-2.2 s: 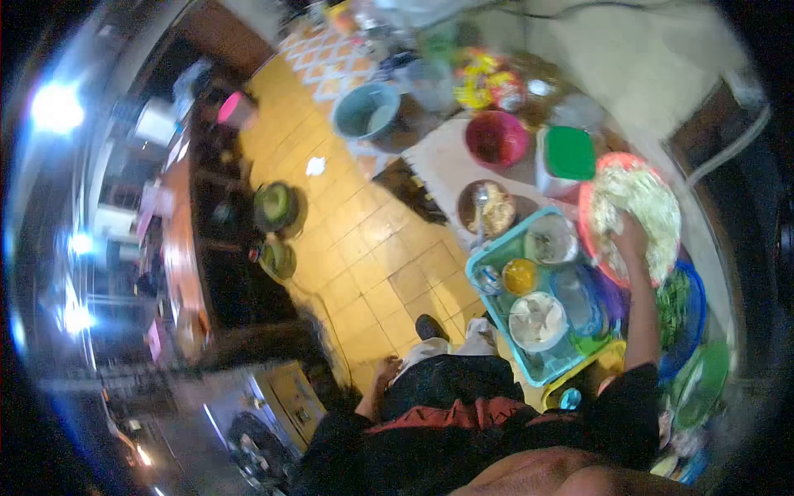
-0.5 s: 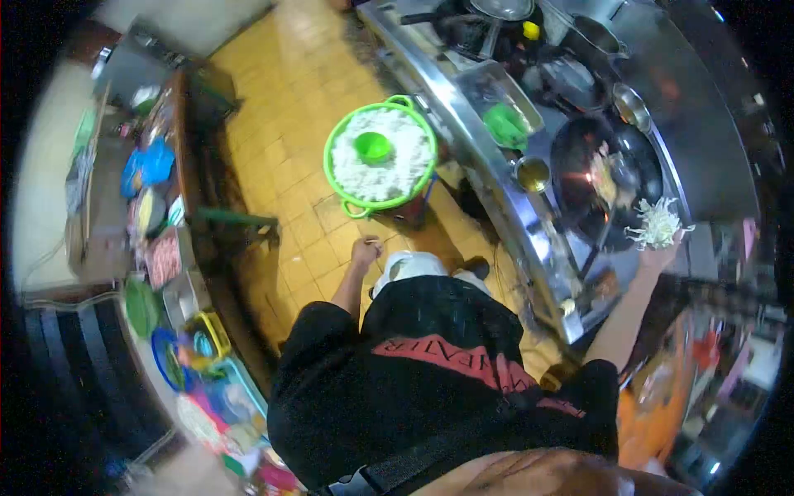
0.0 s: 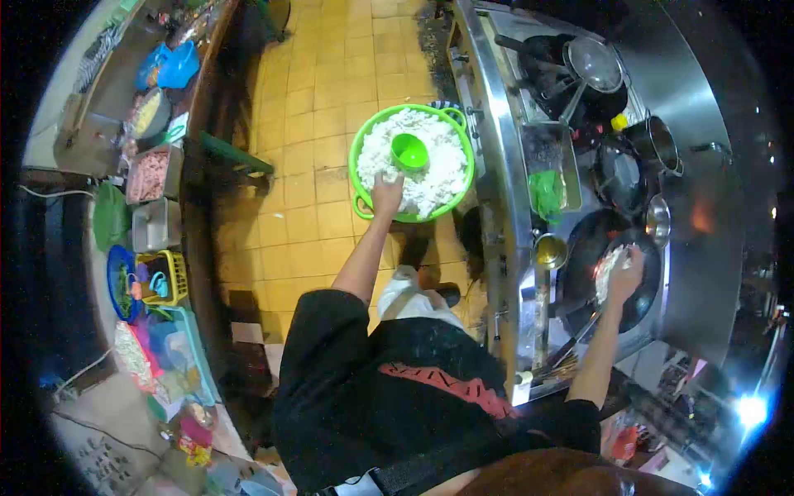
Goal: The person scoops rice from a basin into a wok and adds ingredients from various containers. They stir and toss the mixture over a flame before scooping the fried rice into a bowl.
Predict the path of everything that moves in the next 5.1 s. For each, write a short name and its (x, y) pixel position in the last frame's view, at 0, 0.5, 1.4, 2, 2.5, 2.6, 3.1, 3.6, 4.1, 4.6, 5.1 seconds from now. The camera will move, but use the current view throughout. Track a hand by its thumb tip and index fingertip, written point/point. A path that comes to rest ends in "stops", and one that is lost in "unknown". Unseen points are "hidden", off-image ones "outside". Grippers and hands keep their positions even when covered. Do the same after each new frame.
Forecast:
small green plastic scoop bowl: (409, 153) (429, 170) (438, 155) (420, 158) (427, 150) (420, 155) (425, 157) (425, 158) (426, 162) (434, 150) (432, 153)
left hand: (400, 174)/(385, 169) (406, 173)/(398, 164) (378, 173)/(356, 171) (379, 171)/(357, 168) (382, 153)/(363, 147) (393, 139)/(387, 131) (403, 135)/(402, 135) (411, 106)/(418, 104) (449, 93)/(445, 85) (371, 167)/(349, 164) (384, 165)/(355, 157)
right hand: (624, 249)/(630, 244) (427, 158)/(430, 158) (439, 138)/(420, 129) (420, 153)/(412, 141) (431, 144)/(422, 130) (425, 150)/(413, 136) (428, 155)/(417, 139) (432, 156)/(421, 141) (432, 161)/(433, 159) (437, 147)/(435, 129) (435, 154)/(425, 140)

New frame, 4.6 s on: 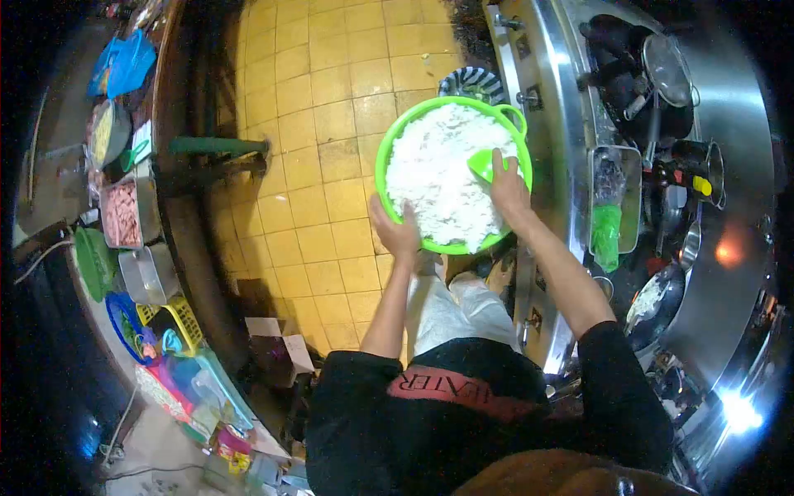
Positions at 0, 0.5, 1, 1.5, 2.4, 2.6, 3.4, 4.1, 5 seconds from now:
small green plastic scoop bowl: (485, 164) (462, 160) (436, 149) (470, 160) (680, 331) (654, 343) (470, 195) (464, 132) (476, 181)
left hand: (410, 198)/(378, 190) (428, 194)/(387, 182) (429, 194)/(389, 180) (433, 194)/(390, 180) (673, 313)/(681, 280) (589, 231)/(590, 216) (444, 215)/(404, 194) (447, 213)/(407, 189) (450, 214)/(408, 188)
right hand: (497, 171)/(495, 146) (489, 172)/(474, 149) (465, 156)/(455, 129) (490, 172)/(469, 144) (665, 318)/(663, 310) (654, 338)/(663, 333) (484, 205)/(496, 184) (493, 142)/(492, 115) (491, 191)/(480, 167)

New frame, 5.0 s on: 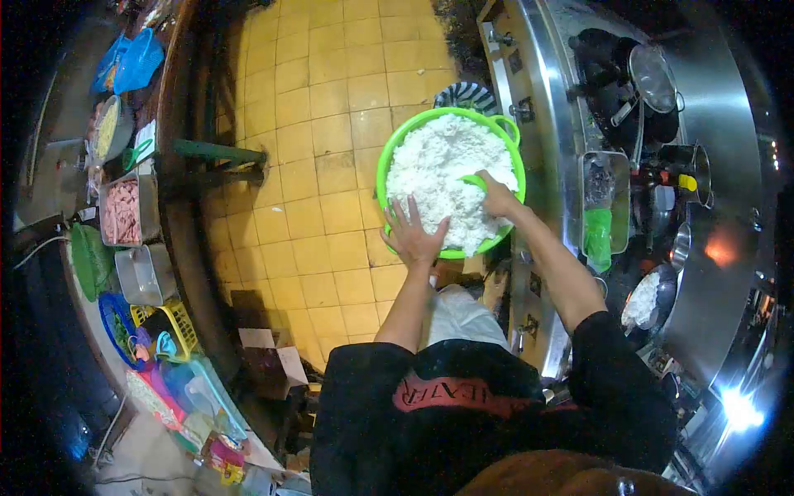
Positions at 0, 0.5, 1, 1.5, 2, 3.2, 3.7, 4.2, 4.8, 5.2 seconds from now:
small green plastic scoop bowl: (475, 182) (510, 201) (503, 209) (525, 218) (633, 310) (473, 162) (458, 167) stops
long-handled metal ladle: (613, 352) (613, 352) (613, 352) (613, 352) (613, 352) (613, 352) (613, 352) (638, 375) (680, 373) (689, 363)
left hand: (449, 218)/(409, 193) (450, 216)/(423, 191) (480, 181)/(483, 168) (506, 188)/(530, 187) (669, 301)/(670, 309) (476, 172)/(460, 167) (633, 304)/(623, 307) (670, 344)/(669, 333) (588, 240)/(577, 241) (577, 262)/(568, 259)
right hand: (487, 196)/(476, 173) (511, 216)/(526, 191) (516, 230)/(518, 195) (542, 239)/(537, 230) (645, 324)/(651, 320) (589, 307)/(579, 306) (620, 355)/(631, 355) (604, 407)/(613, 407) (689, 400)/(688, 392) (725, 375)/(717, 374)

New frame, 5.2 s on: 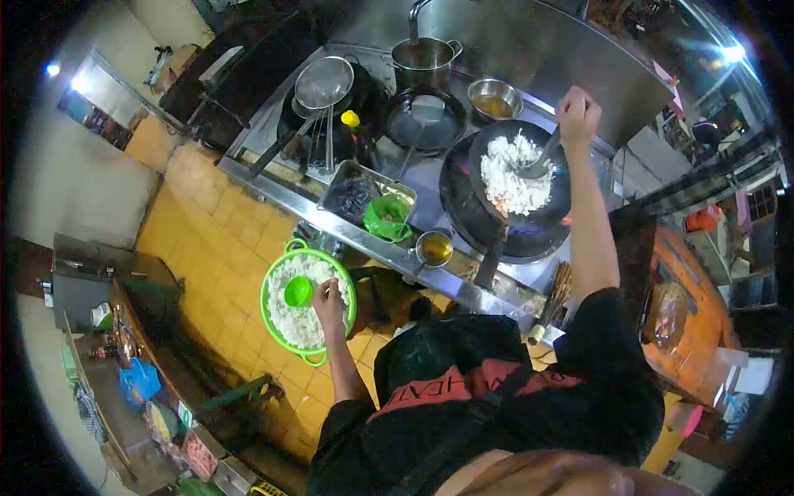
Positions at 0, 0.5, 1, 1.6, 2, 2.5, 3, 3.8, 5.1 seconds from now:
long-handled metal ladle: (547, 151) (556, 157) (562, 153) (581, 153) (568, 144) (573, 167) (558, 175) (553, 168) (547, 233)
left hand: (334, 277)/(337, 279) (342, 280)/(345, 281) (369, 268)/(371, 269) (402, 249)/(402, 249) (410, 246)/(409, 245) (415, 244)/(412, 240) (423, 268)/(421, 266) (454, 277)/(452, 272) (507, 265)/(501, 264)
right hand: (583, 81)/(578, 100) (613, 94)/(602, 109) (614, 104)/(603, 119) (616, 122)/(610, 138) (604, 101)/(599, 114) (606, 142)/(598, 155) (613, 125)/(604, 137) (599, 150)/(587, 159) (565, 285)/(568, 270)

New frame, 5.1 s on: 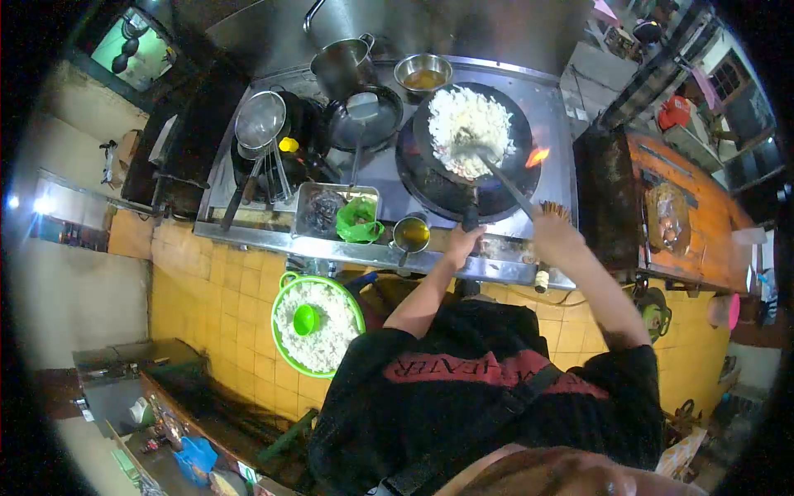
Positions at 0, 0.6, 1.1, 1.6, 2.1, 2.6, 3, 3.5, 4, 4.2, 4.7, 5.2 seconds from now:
long-handled metal ladle: (504, 180) (495, 161) (489, 145) (492, 152) (492, 156) (487, 143) (495, 160) (502, 156) (518, 175) (509, 164) (510, 168) (524, 149)
right hand: (543, 224)/(541, 209) (536, 183)/(536, 177) (538, 178)/(534, 171) (536, 176)/(542, 174) (547, 182)/(549, 178) (534, 167)/(518, 151) (537, 182)/(541, 182) (537, 201)/(540, 190) (548, 215)/(549, 194) (537, 213)/(538, 195) (535, 213)/(536, 191) (533, 204)/(540, 184)

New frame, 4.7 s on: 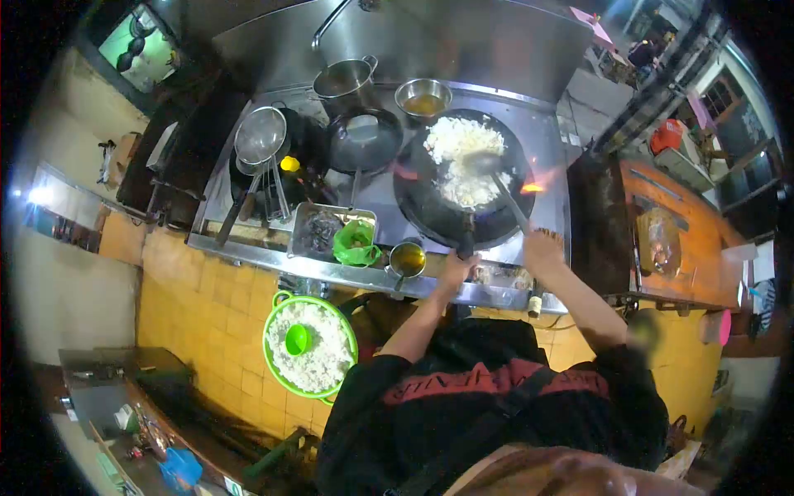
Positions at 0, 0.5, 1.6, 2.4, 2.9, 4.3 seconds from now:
long-handled metal ladle: (507, 196) (521, 178) (511, 185) (519, 221) (520, 248) (510, 211)
black wok with long handle: (468, 162) (468, 162) (468, 165) (477, 191) (474, 191) (466, 159)
left hand: (481, 252)/(470, 249) (478, 252)/(468, 250) (479, 252)/(473, 251) (514, 233)/(512, 244) (493, 269)/(491, 275) (475, 245)/(472, 249)
right hand: (530, 240)/(532, 219) (529, 232)/(536, 213) (540, 222)/(537, 206) (567, 268)/(561, 248) (562, 297)/(557, 269) (543, 248)/(543, 236)

